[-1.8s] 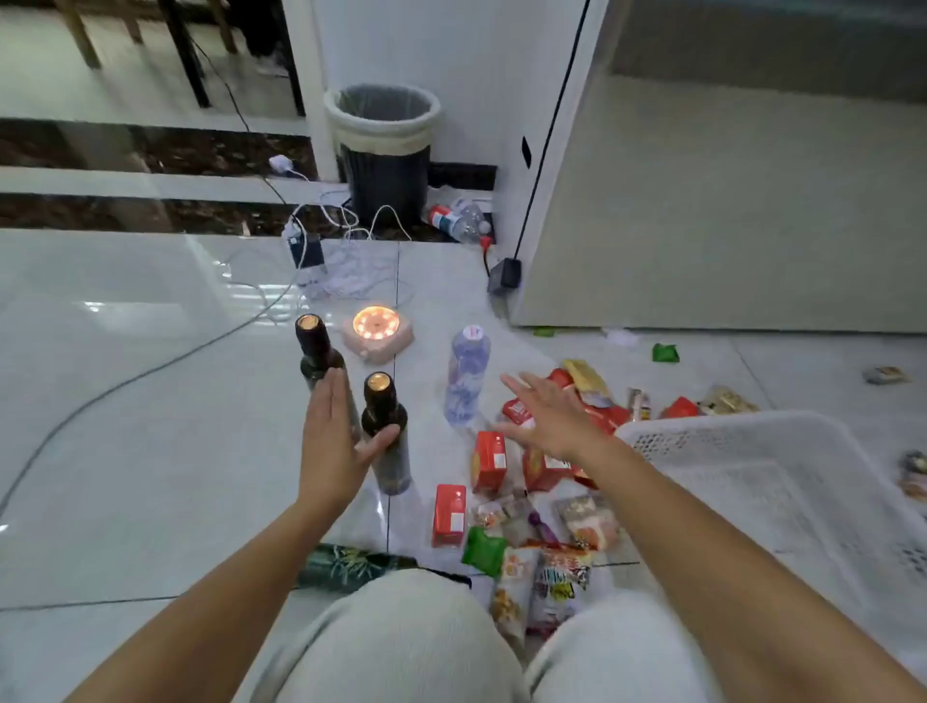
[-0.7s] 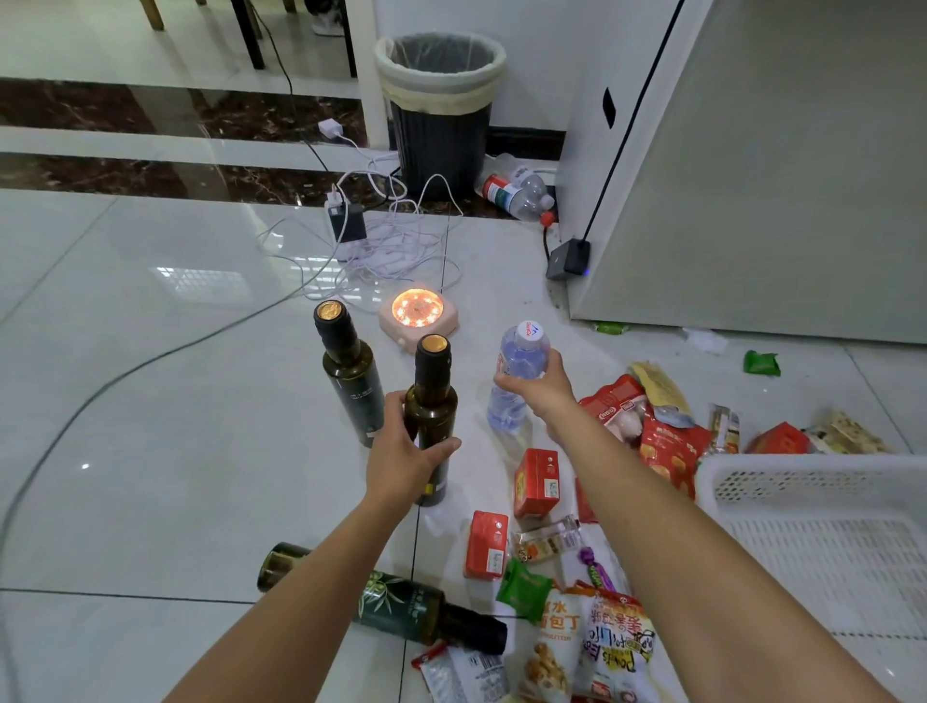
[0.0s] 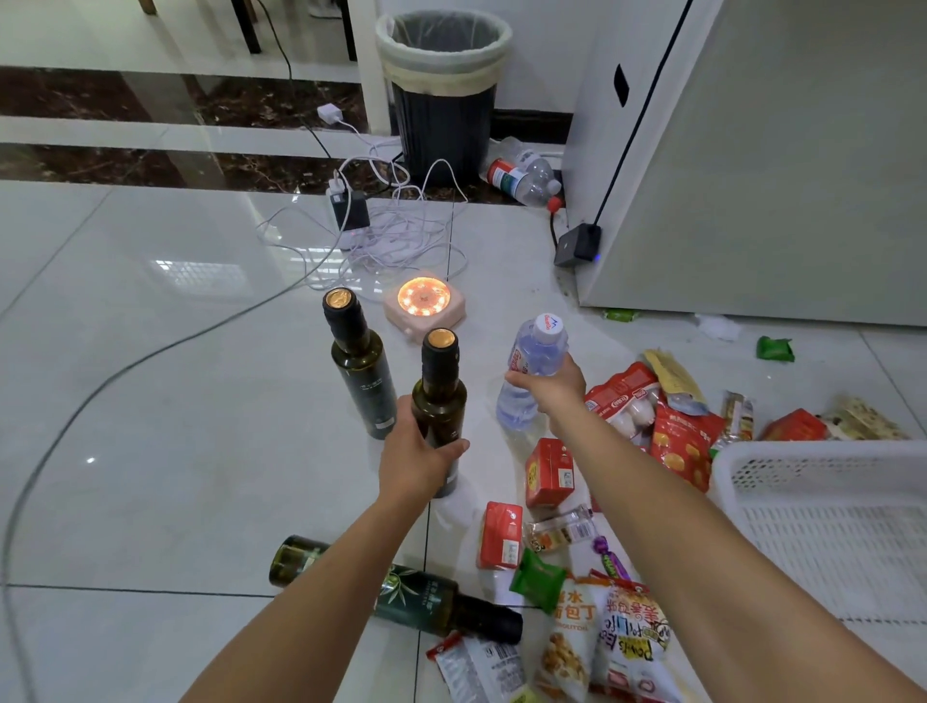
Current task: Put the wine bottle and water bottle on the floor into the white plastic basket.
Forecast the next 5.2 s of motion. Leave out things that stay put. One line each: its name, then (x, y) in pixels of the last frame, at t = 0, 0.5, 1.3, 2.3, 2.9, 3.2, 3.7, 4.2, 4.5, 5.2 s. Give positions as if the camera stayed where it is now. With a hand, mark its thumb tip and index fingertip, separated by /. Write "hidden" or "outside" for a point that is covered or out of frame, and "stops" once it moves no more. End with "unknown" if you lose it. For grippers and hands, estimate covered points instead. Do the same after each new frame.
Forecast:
dark green glass bottle: (440, 413) (432, 422) outside (833, 612) (743, 570) stops
clear water bottle: (532, 373) (649, 335) outside (796, 690) (767, 653) stops
dark green glass bottle: (362, 367) (362, 367) (362, 367) (362, 367) (362, 367) (362, 367) (362, 367) (371, 362) (371, 361) (507, 314)
dark green glass bottle: (403, 594) (403, 594) (403, 594) (403, 594) (403, 594) (403, 594) (403, 594) (396, 586) (380, 590) (351, 529)
left hand: (468, 442)/(433, 403) (464, 448)/(427, 414) outside (848, 644)/(850, 579) (754, 463)/(767, 421) (450, 403)/(437, 353) (364, 596)/(355, 506) (341, 580)/(355, 524) (298, 633)/(330, 571) (297, 577)/(294, 525)
right hand: (505, 367)/(539, 356) (622, 329)/(668, 322) outside (890, 676)/(873, 698) outside (601, 380)/(636, 342) (347, 383)/(385, 315) (342, 392)/(371, 342) (336, 386)/(368, 350) (481, 308)/(511, 318)

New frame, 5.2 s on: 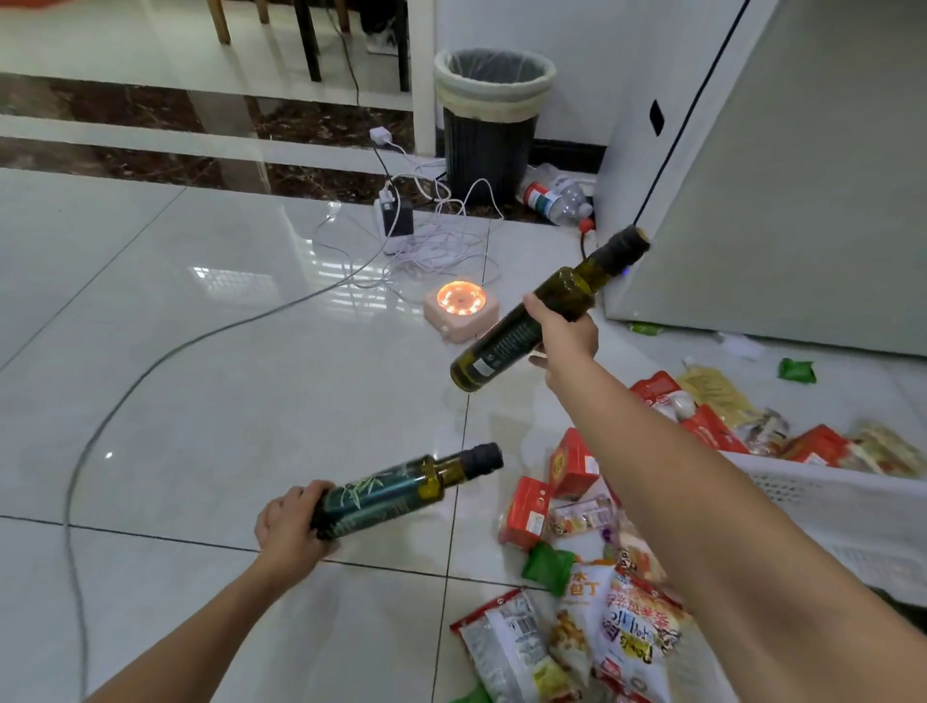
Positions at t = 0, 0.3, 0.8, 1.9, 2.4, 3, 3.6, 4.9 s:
dark green glass bottle: (543, 312) (708, 317) outside outside outside stops
dark green glass bottle: (391, 493) (495, 373) outside (880, 626) outside stops
small red carton: (524, 512) (524, 512) (524, 512) (524, 512) (524, 512) (524, 512) (532, 512) (848, 621)
small red carton: (644, 470) (644, 470) (644, 470) (644, 470) (644, 470) (644, 470) (630, 479) outside
left hand: (336, 536)/(335, 489) (436, 431)/(431, 382) (825, 565)/(812, 504) (749, 605)/(757, 576) (767, 520)/(760, 509) (566, 517)/(521, 433) (536, 538)/(533, 475) (824, 663)/(824, 575)
right hand: (526, 296)/(550, 310) (710, 287)/(725, 320) outside outside outside (606, 464)/(594, 397) (648, 484)/(628, 430) outside

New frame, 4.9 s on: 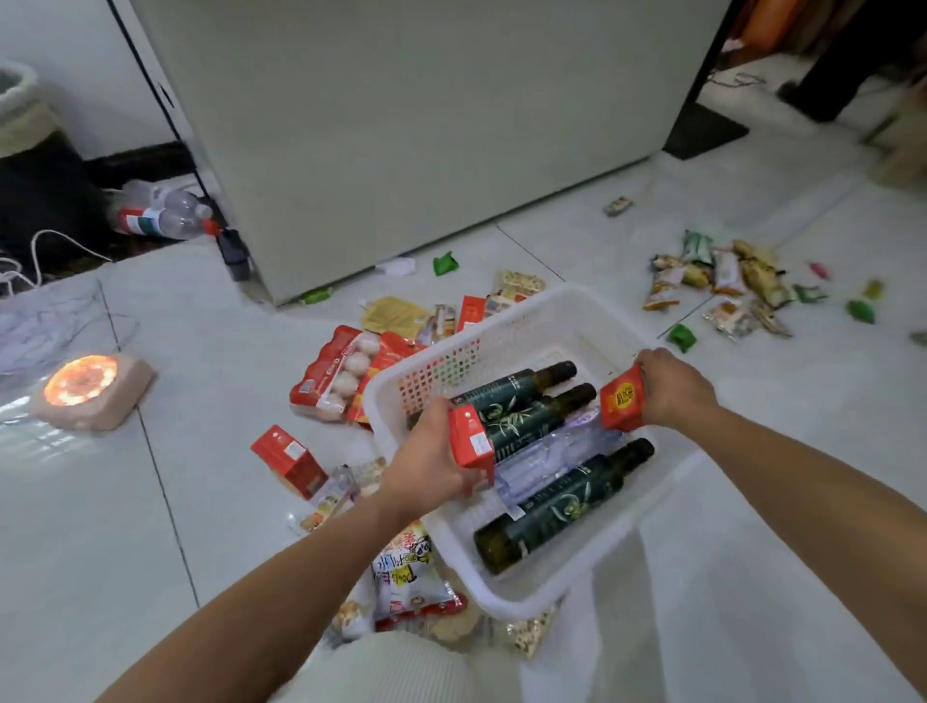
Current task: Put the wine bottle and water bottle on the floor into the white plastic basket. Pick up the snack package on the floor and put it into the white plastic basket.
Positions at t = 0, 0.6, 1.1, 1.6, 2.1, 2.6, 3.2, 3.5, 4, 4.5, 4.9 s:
small red carton: (471, 442) (487, 482) (483, 488) (476, 492) stops
small red carton: (624, 399) (638, 413) (632, 413) (643, 407) stops
yellow snack bag: (756, 255) (756, 255) (756, 255) (756, 255) (756, 255) (756, 255) (756, 255) (756, 255) (756, 255) (761, 262) (741, 214)
small clear-wrapped snack bar: outside outside outside outside outside outside outside outside (922, 348) (901, 320) (826, 253)
left hand: (486, 476)/(460, 417) (498, 504)/(478, 444) (494, 512)/(474, 424) outside unknown
right hand: (620, 422)/(636, 373) (666, 414)/(637, 381) (667, 414)/(622, 354) outside unknown

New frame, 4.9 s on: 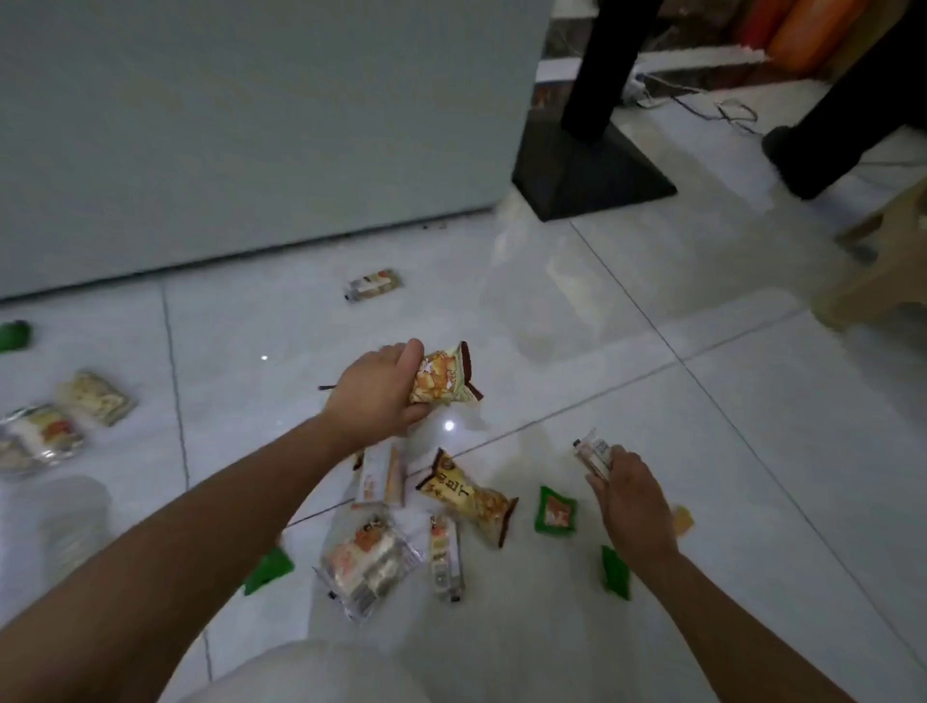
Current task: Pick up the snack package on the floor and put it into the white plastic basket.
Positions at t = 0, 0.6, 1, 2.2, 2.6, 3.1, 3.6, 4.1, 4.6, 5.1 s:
yellow snack bag: (432, 377) outside outside outside stops
small clear-wrapped snack bar: (594, 457) (69, 407) outside hidden hidden hidden hidden hidden hidden hidden
white and orange snack bag: (303, 457) (303, 457) hidden (319, 454) (307, 460) outside outside outside stops
white and orange snack bag: (380, 473) (380, 473) hidden (382, 455) (378, 455) (204, 399) outside outside stops
yellow snack bag: (358, 418) (358, 418) (358, 418) (358, 418) (358, 418) (358, 418) (358, 418) (358, 418) (358, 418) (336, 433)
light green snack bag: (420, 389) (420, 389) (420, 389) (420, 389) (420, 389) (420, 389) (420, 389) (420, 389) (420, 389) (422, 418)
left hand: (425, 404)/(415, 364) outside outside (296, 490)/(269, 460) (294, 494)/(258, 471) outside outside (224, 472)/(177, 415) (369, 464)/(372, 423) (312, 473)/(295, 445)
right hand: (588, 483)/(617, 470) (70, 424)/(100, 384) outside (342, 469)/(389, 448) (342, 464)/(382, 452) (140, 402)/(208, 395) outside (360, 396)/(378, 360) (406, 409)/(409, 398) (407, 449)/(445, 411)

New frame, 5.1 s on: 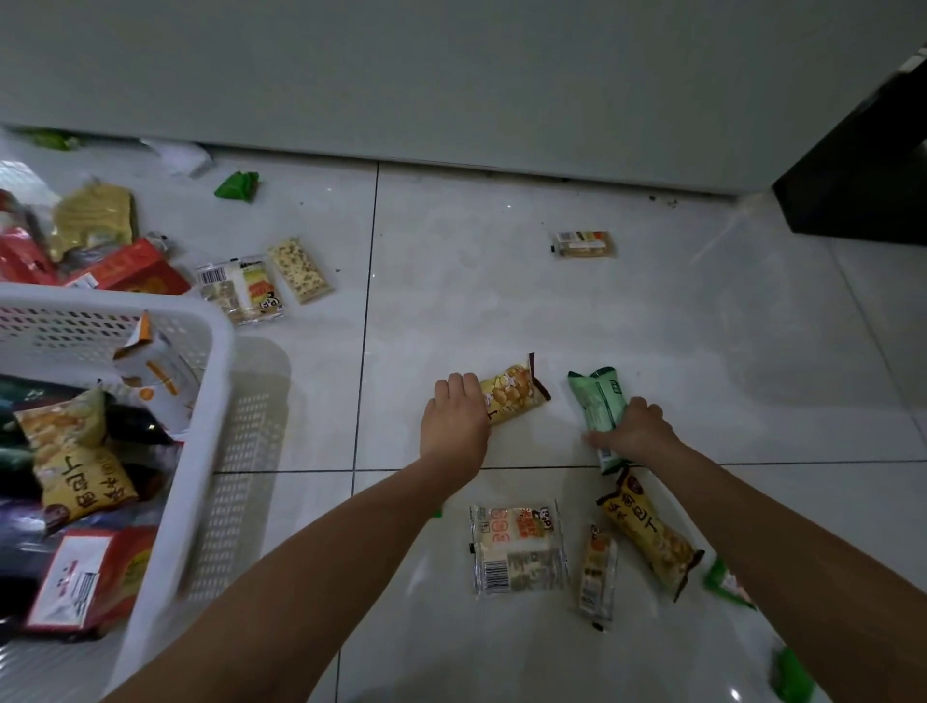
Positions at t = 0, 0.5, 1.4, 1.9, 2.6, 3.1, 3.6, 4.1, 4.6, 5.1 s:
yellow snack bag: (507, 391) (468, 356) (228, 394) (61, 420) (61, 420) (61, 420) (61, 420) hidden hidden hidden
light green snack bag: (600, 410) (553, 374) (107, 455) stops
clear square snack packet: (517, 548) (517, 548) (517, 548) (530, 557) (496, 428) outside outside stops
yellow snack bag: (650, 530) (650, 530) (650, 530) (650, 530) (625, 446) (232, 244) (127, 326) (29, 404) stops
small clear-wrapped snack bar: (597, 574) (597, 574) (597, 574) (597, 574) (597, 574) (597, 574) (597, 574) (597, 574) (598, 564) (456, 362)
left hand: (480, 425)/(471, 390) (440, 390)/(428, 364) (45, 391)/outside (548, 551)/(536, 467) (494, 425)/(478, 411) outside outside (468, 478)/(442, 392) (449, 505)/(431, 462) (215, 335)/(213, 332)
right hand: (579, 438)/(626, 412) (556, 395)/(580, 385) (311, 294)/(368, 262) (665, 531)/(700, 502) (617, 458)/(642, 444) (182, 275)/(226, 234) (212, 248)/(261, 203) (621, 511)/(650, 474) (591, 588)/(616, 566) (459, 387)/(474, 357)

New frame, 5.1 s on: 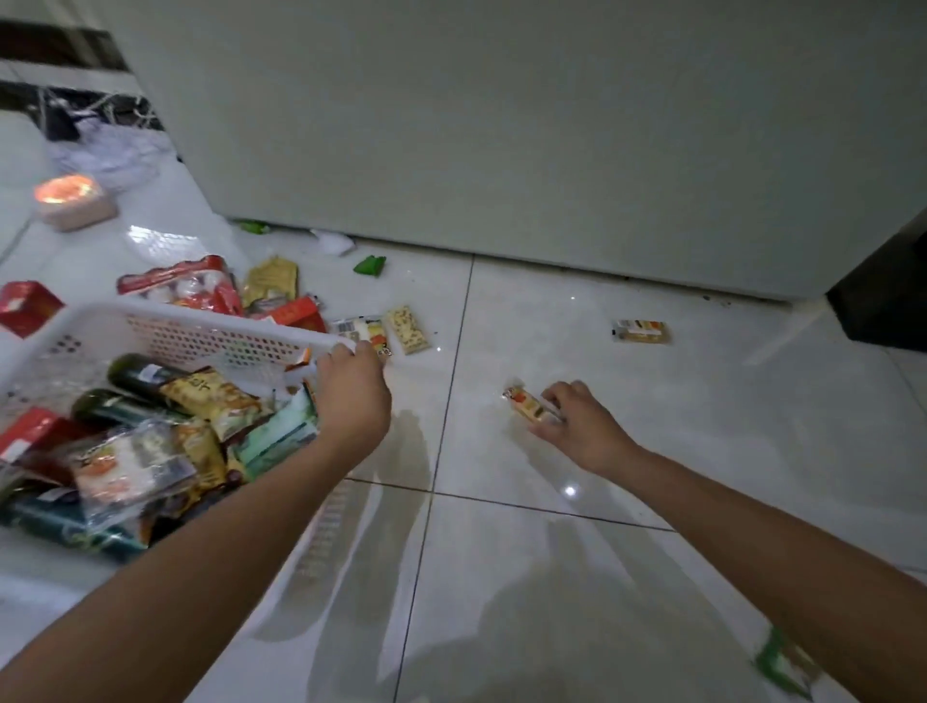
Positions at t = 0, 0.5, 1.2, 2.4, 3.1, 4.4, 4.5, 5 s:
small clear-wrapped snack bar: (530, 404) (244, 389) hidden hidden hidden hidden hidden hidden
pink wrapped candy: (874, 655) (874, 655) (874, 655) (874, 655) (874, 655) (846, 638) (843, 638) (803, 618)
left hand: (366, 361)/(362, 360) (184, 361)/(155, 345) outside unknown
right hand: (531, 424)/(543, 404) (262, 395)/(284, 333) unknown

